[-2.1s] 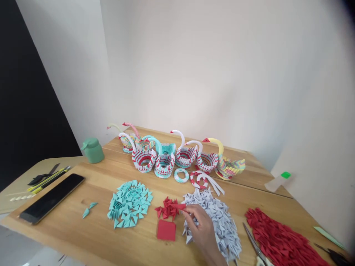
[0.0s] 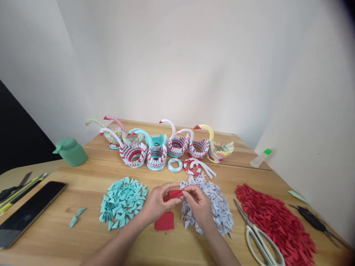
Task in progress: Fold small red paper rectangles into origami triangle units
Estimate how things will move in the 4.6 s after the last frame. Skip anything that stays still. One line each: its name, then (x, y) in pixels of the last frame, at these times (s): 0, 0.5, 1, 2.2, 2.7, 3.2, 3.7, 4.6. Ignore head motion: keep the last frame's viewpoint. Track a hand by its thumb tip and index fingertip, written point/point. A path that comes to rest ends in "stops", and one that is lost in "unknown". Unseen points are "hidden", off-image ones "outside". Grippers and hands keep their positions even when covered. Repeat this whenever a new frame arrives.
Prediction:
left hand: (181, 200)/(181, 186) (179, 194)/(178, 188) (178, 193)/(178, 189) (181, 194)/(176, 200) (182, 196)/(176, 202) (179, 191)/(174, 199) (177, 187)/(174, 195) (175, 187)/(172, 197)
right hand: (184, 191)/(184, 193) (185, 192)/(183, 191) (184, 193)/(182, 191) (181, 194)/(184, 202) (183, 195)/(188, 204) (183, 194)/(185, 202) (183, 193)/(185, 202) (204, 214)/(201, 224)

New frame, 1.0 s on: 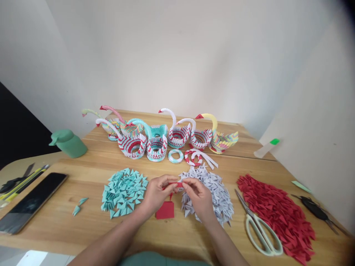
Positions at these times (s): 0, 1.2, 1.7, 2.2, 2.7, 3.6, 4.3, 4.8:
small red origami paper: (177, 185) (178, 183) (179, 185) (178, 182) (178, 181) (173, 180) stops
left hand: (178, 185)/(178, 181) (181, 186)/(176, 191) (182, 188)/(176, 193) (179, 183)/(174, 190) stops
right hand: (184, 184)/(182, 183) (181, 185)/(184, 193) (183, 186)/(188, 195) (183, 186)/(185, 193) (183, 185)/(185, 193) (204, 208)/(201, 217) (180, 182)/(183, 191) (196, 197)/(186, 196)

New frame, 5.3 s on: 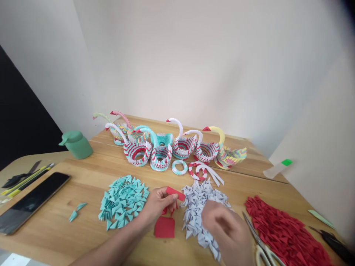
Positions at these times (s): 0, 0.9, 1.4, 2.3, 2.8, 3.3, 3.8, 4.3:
small red origami paper: (176, 194) (177, 191) (175, 191) (179, 199) stops
left hand: (179, 193)/(176, 203) (173, 186)/(171, 194) (177, 190)/(173, 199) (179, 196)/(175, 205) (179, 204)/(176, 213) (179, 204)/(175, 214) (180, 202)/(178, 207) (179, 202)/(178, 208)

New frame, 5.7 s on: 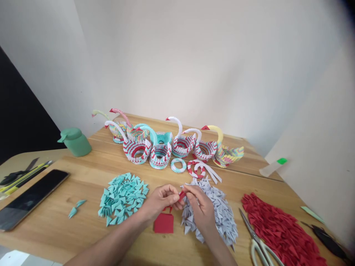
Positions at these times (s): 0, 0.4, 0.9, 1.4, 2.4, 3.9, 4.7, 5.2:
small red origami paper: (181, 195) (178, 190) (175, 189) (177, 191) (179, 189) (175, 197) stops
right hand: (188, 193)/(182, 189) (185, 196)/(180, 197) (185, 196)/(175, 195) (183, 192)/(183, 196) (180, 194)/(179, 185) (185, 198)/(175, 197) (180, 193)/(179, 197) (180, 194)/(178, 197)

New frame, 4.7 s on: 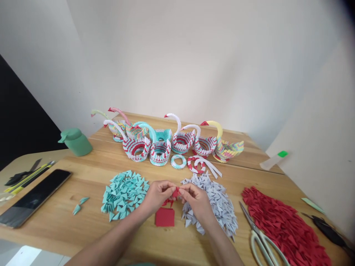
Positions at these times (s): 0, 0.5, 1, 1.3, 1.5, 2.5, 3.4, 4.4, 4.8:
right hand: (180, 189)/(179, 192) (179, 190)/(178, 193) (181, 190)/(181, 194) (182, 192)/(180, 196) (184, 188)/(181, 189) (185, 185)/(184, 197) (184, 188)/(182, 189) (183, 186)/(179, 194) (182, 188)/(179, 194)

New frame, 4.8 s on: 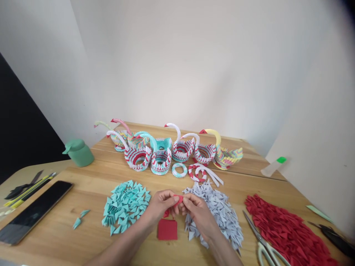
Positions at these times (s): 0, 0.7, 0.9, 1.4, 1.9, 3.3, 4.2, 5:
left hand: (181, 196)/(178, 204) (180, 194)/(176, 203) (177, 192)/(174, 202) (179, 197)/(176, 207) (178, 201)/(180, 208) (182, 206)/(183, 208) (183, 205)/(182, 208) (182, 203)/(178, 207)
right hand: (184, 197)/(181, 204) (182, 198)/(181, 202) (186, 197)/(184, 197) (184, 202)/(179, 204) (185, 199)/(183, 203) (185, 197)/(186, 205) (185, 196)/(187, 208) (183, 199)/(185, 209)

